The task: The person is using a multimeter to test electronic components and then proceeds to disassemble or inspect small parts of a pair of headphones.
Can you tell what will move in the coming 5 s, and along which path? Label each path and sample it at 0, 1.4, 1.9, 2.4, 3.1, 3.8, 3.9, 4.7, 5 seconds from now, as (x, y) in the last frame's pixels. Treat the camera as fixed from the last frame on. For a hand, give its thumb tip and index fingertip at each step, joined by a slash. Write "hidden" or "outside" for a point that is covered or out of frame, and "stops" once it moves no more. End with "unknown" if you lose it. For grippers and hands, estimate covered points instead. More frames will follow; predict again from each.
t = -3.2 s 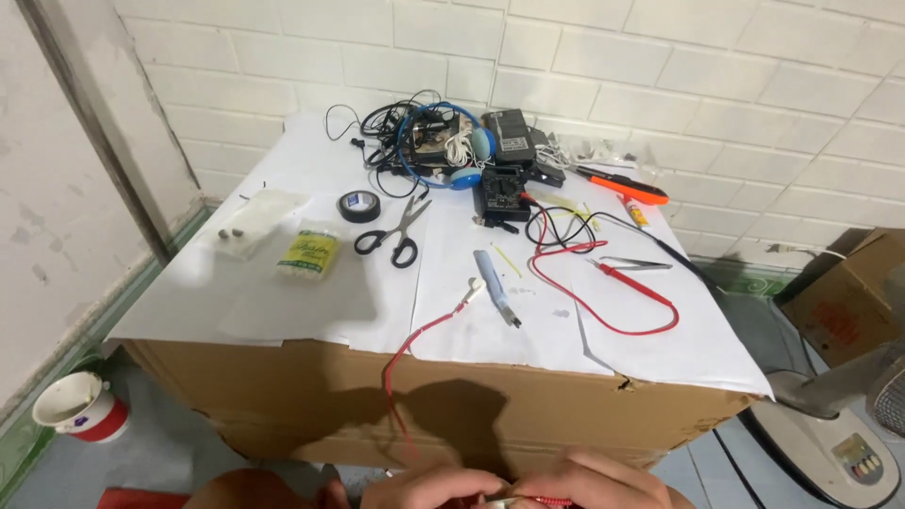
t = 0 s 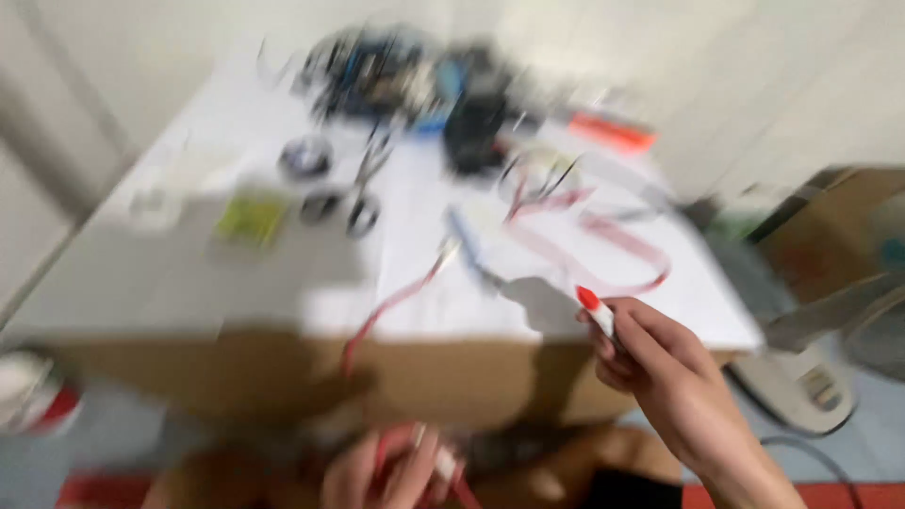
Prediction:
red earphones with white earbuds: (353, 361) hidden hidden (351, 389) (334, 426) (422, 448) (454, 410) (445, 451) (434, 394)
white glue tube with red cap: (600, 314) (690, 313) (629, 170) (581, 160) stops
right hand: (619, 315)/(586, 324) (686, 338)/(701, 329) (633, 181)/(640, 172) (500, 314)/(487, 298) outside (589, 221)/(597, 211) (604, 181)/(606, 172) (597, 307)/(589, 295) (489, 232)/(477, 227)

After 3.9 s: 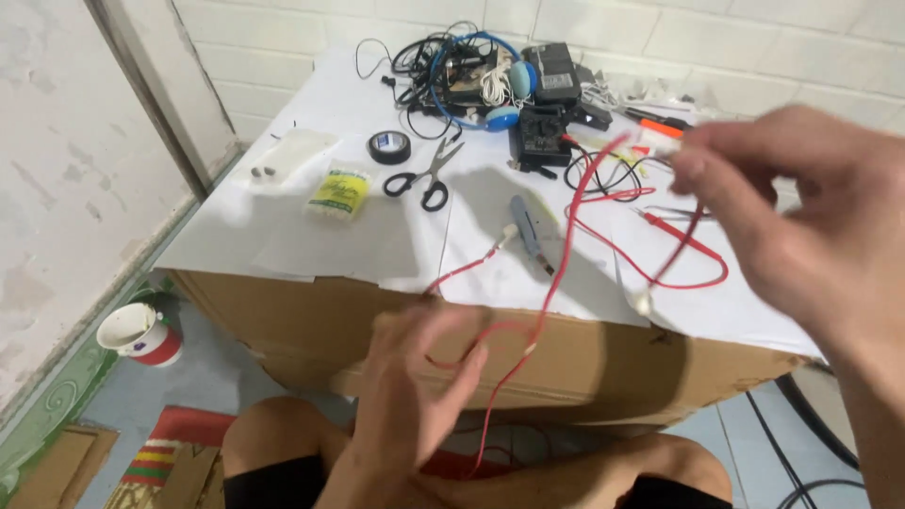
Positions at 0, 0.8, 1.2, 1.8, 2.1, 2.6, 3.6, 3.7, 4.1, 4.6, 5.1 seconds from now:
red earphones with white earbuds: (530, 344) (517, 380) (512, 333) (466, 290) (437, 298) (423, 272) (452, 244) (449, 242) (464, 240) (466, 246) (465, 255)
left hand: (480, 358)/(466, 320) (500, 386)/(482, 382) (522, 221)/(510, 185) (450, 179)/(445, 175) (408, 226)/(408, 211) (505, 165)/(505, 148) (521, 128)/(532, 125) (522, 128)/(533, 124) (523, 125)/(533, 119) (527, 132)/(533, 124) (517, 138)/(523, 151)
right hand: (689, 157)/(691, 150) (669, 269)/(663, 259) (573, 203)/(562, 198) (525, 219)/(517, 198) (485, 213)/(480, 206) (496, 167)/(511, 123) (538, 133)/(531, 122) (536, 135)/(533, 121) (535, 135)/(536, 116) (542, 131)/(526, 126) (538, 143)/(520, 138)

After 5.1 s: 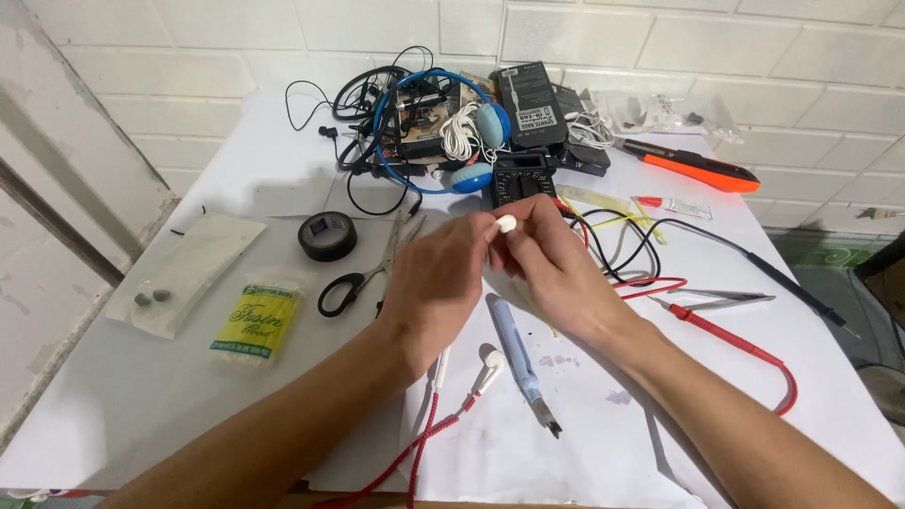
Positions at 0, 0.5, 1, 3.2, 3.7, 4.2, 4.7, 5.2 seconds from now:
red earphones with white earbuds: (431, 410) (426, 411) (443, 400) (467, 377) (455, 355) (464, 313) (407, 388) (402, 375)
left hand: (485, 231)/(496, 243) (494, 236)/(485, 256) (499, 211)/(507, 244) unknown
right hand: (516, 234)/(490, 223) (508, 253)/(497, 241) (521, 235)/(492, 212) (521, 213)/(513, 224) (516, 220)/(505, 228) (504, 263)/(509, 253) (475, 290)/(463, 252) (498, 248)/(495, 223)

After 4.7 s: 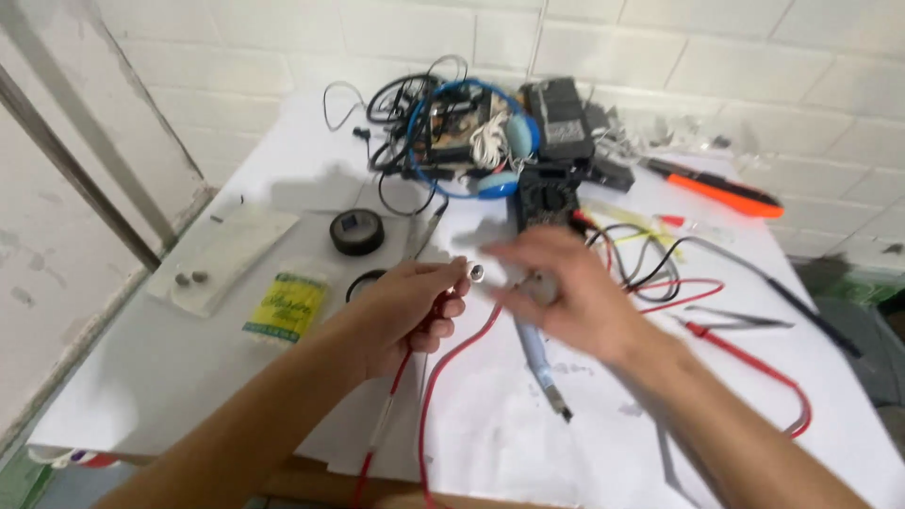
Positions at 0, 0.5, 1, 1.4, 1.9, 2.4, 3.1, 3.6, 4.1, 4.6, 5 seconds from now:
red earphones with white earbuds: (424, 389) (420, 376) (422, 383) (414, 389) (414, 376) (412, 379) (419, 378) (418, 376) (409, 385) (392, 384) (390, 375)
black multimeter probe: (813, 317) (813, 317) (813, 317) (813, 317) (813, 317) (798, 305) (809, 284) (821, 260) stops
yellow cotton swab: (555, 319) (555, 319) (555, 319) (555, 319) (555, 319) (555, 319) (555, 319) (555, 319) (565, 245) (528, 270) (528, 270)
left hand: (463, 259)/(464, 296) (507, 244)/(502, 248) (509, 248)/(514, 246) (496, 237)/(499, 229) (488, 233)/(495, 222) (479, 225)/(492, 207) (467, 202)/(465, 177) (475, 214)/(482, 202) (480, 227)/(485, 195) (376, 141)/(382, 109) (390, 167)/(392, 146)
right hand: (497, 297)/(488, 260) (521, 257)/(520, 233) (535, 257)/(531, 234) (554, 243)/(557, 226) (740, 214)/(745, 199) (738, 272)/(737, 253) (696, 198)/(687, 156) (563, 302)/(561, 291) (611, 215)/(607, 198) (793, 174)/(835, 123) (772, 222)/(770, 207)

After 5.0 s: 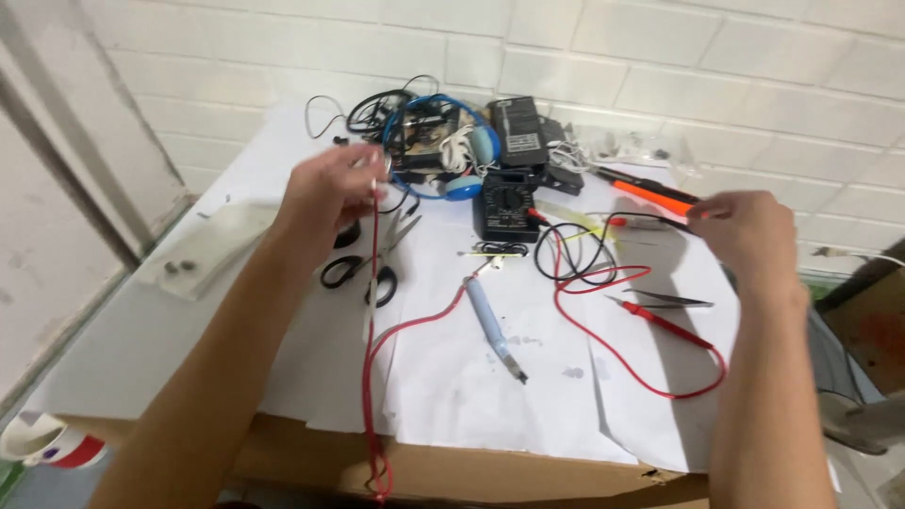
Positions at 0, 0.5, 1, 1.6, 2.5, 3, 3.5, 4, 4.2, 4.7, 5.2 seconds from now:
red earphones with white earbuds: (372, 351) (389, 359) (389, 356) (387, 357) (380, 359) (383, 363) (380, 369) stops
small translucent tube: (566, 216) (576, 210) (544, 205) (535, 209) (523, 204) (493, 235) (498, 246) (496, 251) (494, 255) (492, 258) (503, 243)
left hand: (376, 168)/(379, 151) (464, 232)/(471, 215) (460, 227)/(470, 209) (458, 225)/(471, 209) (457, 224)/(473, 216) (469, 243)/(484, 256) (472, 260)/(482, 274) (471, 260)/(482, 266) stops
right hand: (701, 224)/(701, 212) (568, 220)/(567, 210) (556, 199)/(520, 155) (545, 208)/(513, 172) (536, 199)/(509, 180) (499, 241)/(475, 221) (508, 249)/(479, 234) (503, 257)/(481, 249) (500, 260)/(481, 255) (500, 258)/(488, 256) (510, 251)/(484, 232)

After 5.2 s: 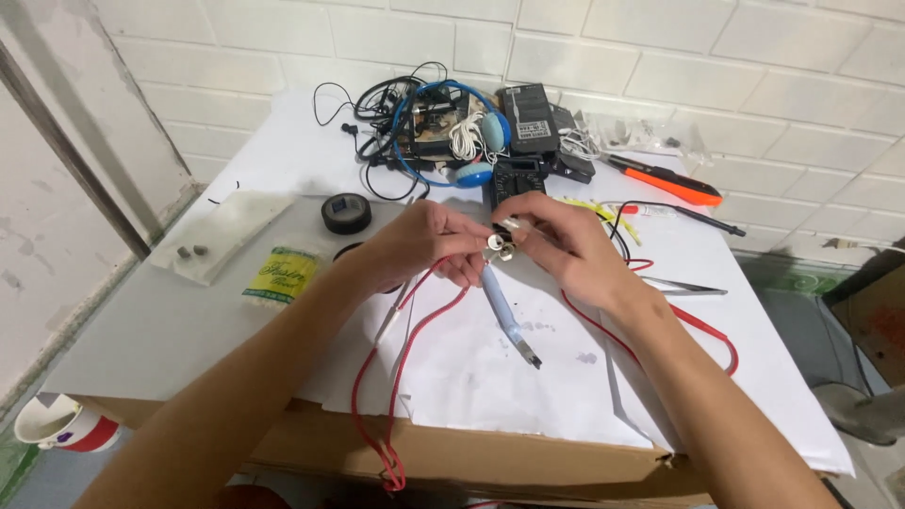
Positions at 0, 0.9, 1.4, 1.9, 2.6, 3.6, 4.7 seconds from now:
small translucent tube: (515, 226) (505, 239) (510, 236) (510, 239) (618, 144) hidden hidden
light blue utility knife: (508, 317) (508, 317) (508, 317) (508, 317) (508, 317) (508, 317) (638, 222)
left hand: (481, 243)/(492, 247) (480, 247)/(489, 256) (474, 230)/(487, 225) (480, 241)/(491, 239) (473, 232)/(483, 227) (458, 214)/(466, 204) (479, 268)/(485, 285)
right hand: (520, 235)/(495, 216) (508, 242)/(487, 237) (525, 237)/(501, 229) (517, 239)/(500, 238) (604, 169)/(617, 129) (558, 250)/(558, 255) (662, 221)/(661, 211)

